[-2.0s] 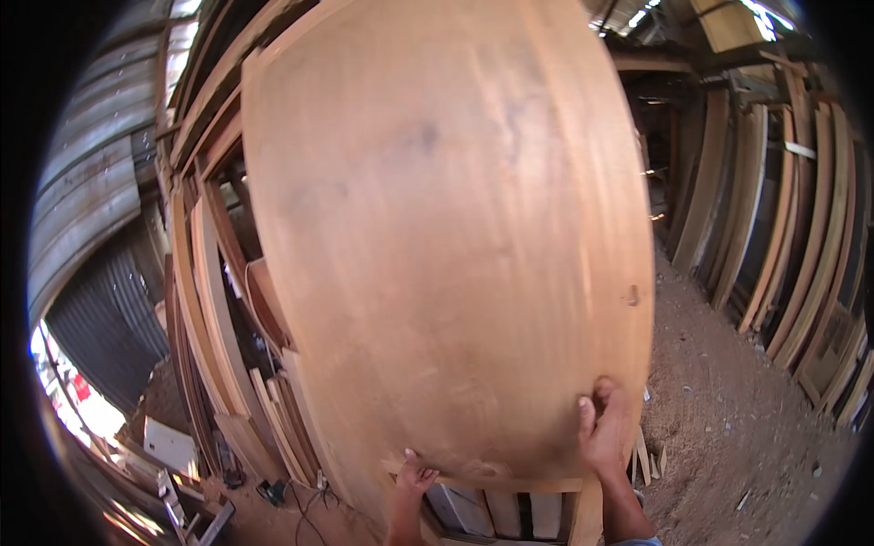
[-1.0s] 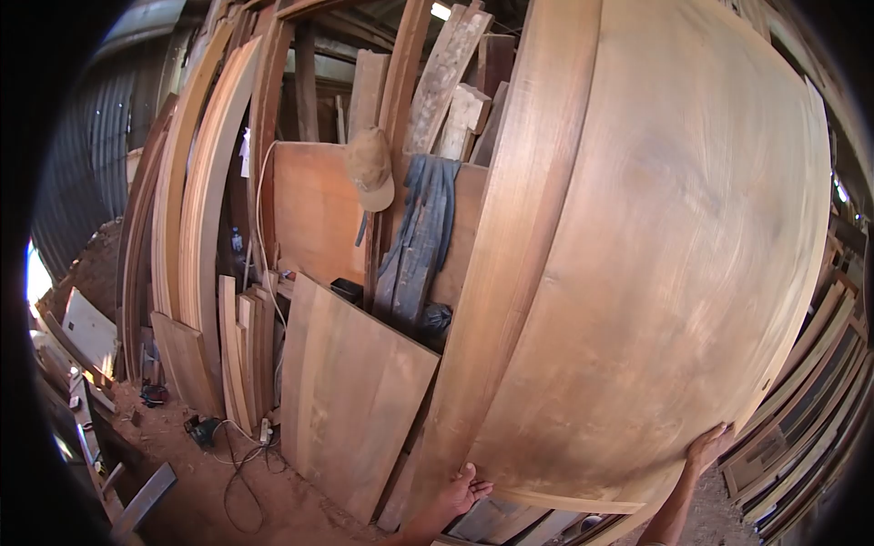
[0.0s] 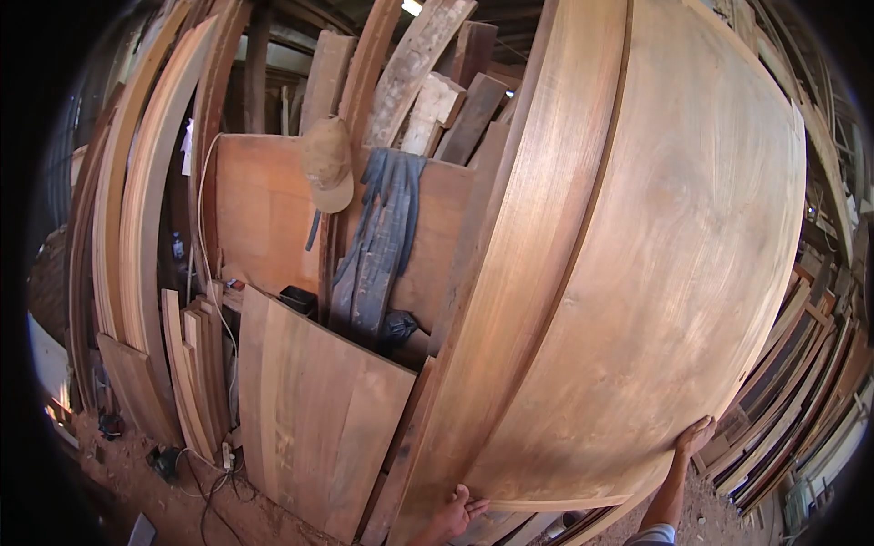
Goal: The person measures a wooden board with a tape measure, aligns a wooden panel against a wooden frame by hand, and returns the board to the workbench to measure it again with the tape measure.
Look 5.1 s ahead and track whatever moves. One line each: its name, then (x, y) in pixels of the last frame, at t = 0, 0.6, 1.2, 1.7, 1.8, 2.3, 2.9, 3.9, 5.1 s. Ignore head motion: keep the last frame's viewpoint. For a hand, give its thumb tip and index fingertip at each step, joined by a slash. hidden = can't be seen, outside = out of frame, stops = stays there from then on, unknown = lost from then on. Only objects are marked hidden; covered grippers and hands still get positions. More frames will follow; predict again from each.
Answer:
large wooden panel: (669, 280) (667, 312) (673, 300) (668, 283) (664, 282) (666, 286) (672, 280) (648, 296) (608, 365)

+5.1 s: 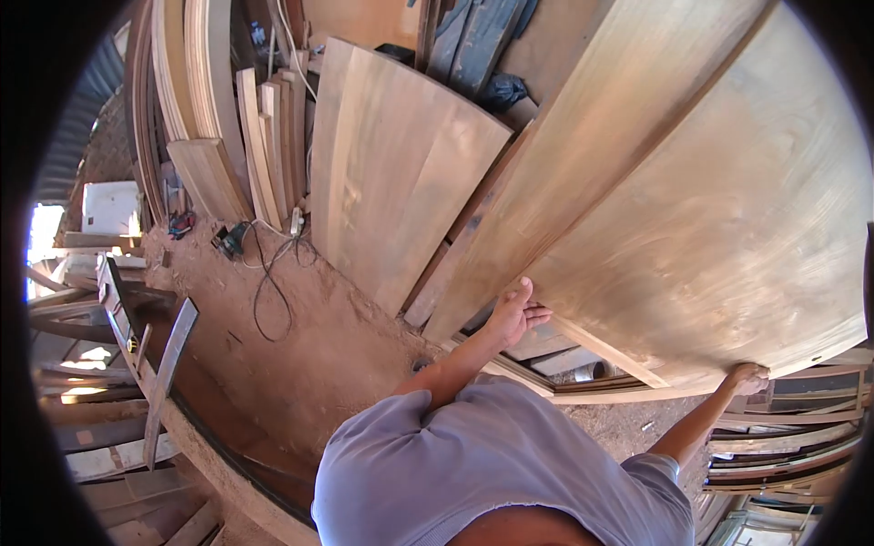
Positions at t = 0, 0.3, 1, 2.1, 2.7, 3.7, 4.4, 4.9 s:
large wooden panel: (724, 225) (726, 215) (795, 170) (811, 180) (748, 203) (771, 151) (780, 161) (781, 164)
left hand: (525, 279)/(544, 294) (529, 280)/(542, 294) (525, 282)/(535, 292) (516, 276)/(543, 295) (514, 270)/(546, 292) (507, 264)/(524, 284) stops
right hand: (767, 368)/(761, 372) (768, 371)/(759, 370) (760, 371)/(760, 374) (758, 372)/(755, 373) (751, 368)/(753, 369) (758, 379)/(750, 376) (783, 367)/(788, 364) (787, 366)/(790, 363)

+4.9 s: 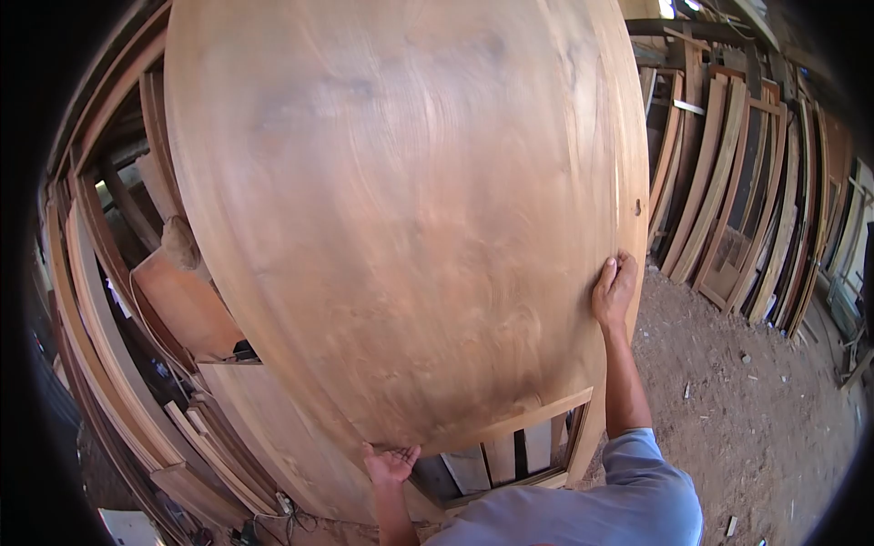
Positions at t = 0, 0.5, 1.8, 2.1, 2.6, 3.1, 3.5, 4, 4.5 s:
large wooden panel: (417, 191) (415, 199) (421, 297) (423, 294) (429, 297) (442, 269) (424, 267) (421, 276) (417, 191)
left hand: (362, 442)/(400, 443) (363, 442)/(399, 439) (364, 438)/(399, 447) (369, 437)/(400, 446) (371, 435)/(401, 445) (374, 440)/(398, 446) (381, 443)/(392, 445) (369, 438)/(401, 435) (372, 437)/(407, 441)
right hand: (614, 260)/(619, 252) (590, 277)/(616, 260) (514, 346)/(547, 304) (520, 346)/(552, 302) (527, 345)/(554, 297) (528, 346)/(546, 301) (527, 343)/(544, 297) (529, 338)/(548, 297) (576, 257)/(624, 222)

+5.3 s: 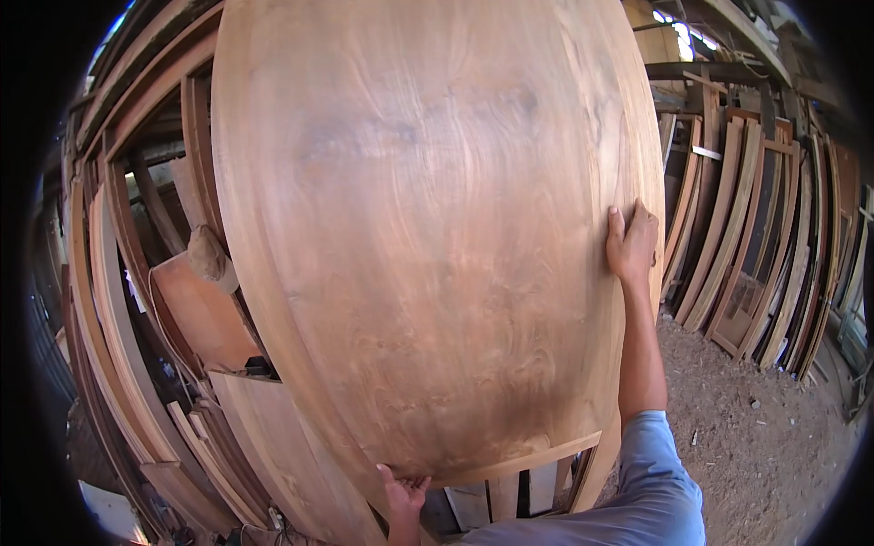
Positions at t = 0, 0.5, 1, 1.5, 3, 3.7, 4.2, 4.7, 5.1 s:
large wooden panel: (437, 218) (437, 226) (437, 225) (435, 219) (435, 228) (429, 228) (430, 234) (430, 238) (392, 248)
left hand: (379, 466)/(406, 472) (381, 467)/(406, 468) (374, 466)/(404, 475) (387, 467)/(417, 474) (359, 466)/(387, 477) (365, 484)/(382, 477) (372, 489)/(382, 470) (371, 499)/(380, 481) (369, 500)/(377, 480)
right hand: (615, 212)/(643, 202) (615, 195)/(642, 184) (618, 184)/(642, 184) (618, 189)/(639, 186) (616, 184)/(639, 178) stops

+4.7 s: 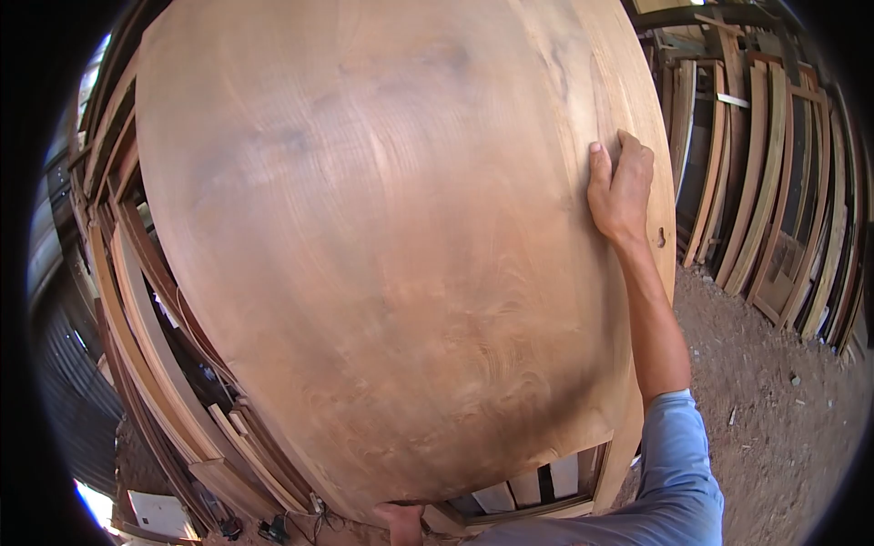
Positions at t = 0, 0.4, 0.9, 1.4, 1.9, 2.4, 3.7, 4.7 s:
large wooden panel: (389, 239) (386, 240) (374, 242) (369, 269) (336, 385) (245, 456) outside hidden
left hand: (376, 491)/(387, 473) (376, 492)/(385, 473) (380, 496)/(389, 478) (399, 501)/(403, 489) outside outside unknown

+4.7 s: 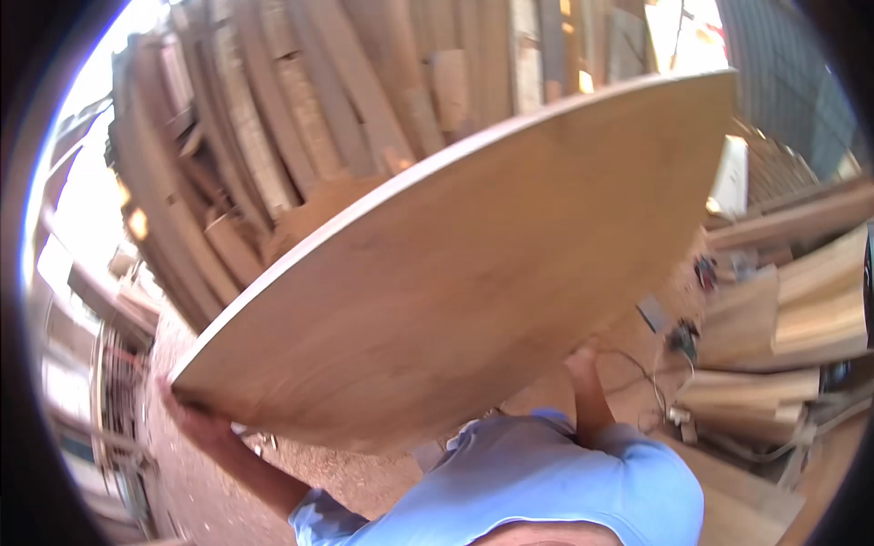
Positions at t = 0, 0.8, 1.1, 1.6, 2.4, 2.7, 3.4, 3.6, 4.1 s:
large wooden panel: (478, 266) (471, 294) (482, 323) (497, 334) (487, 316) (487, 310) (493, 315) stops
left hand: (167, 369)/(183, 355) (269, 283)/(274, 289) (302, 312)/(307, 320) (334, 344)/(333, 350) (394, 346)/(371, 340) (421, 328)/(397, 322) (527, 274)/(504, 266) unknown
right hand: (610, 335)/(585, 321) (585, 323)/(569, 335) (586, 320)/(573, 333) (576, 328)/(572, 343) (555, 332)/(549, 344) (565, 330)/(564, 342) (636, 213)/(647, 204) (635, 214)/(641, 204) (633, 193)/(625, 197)

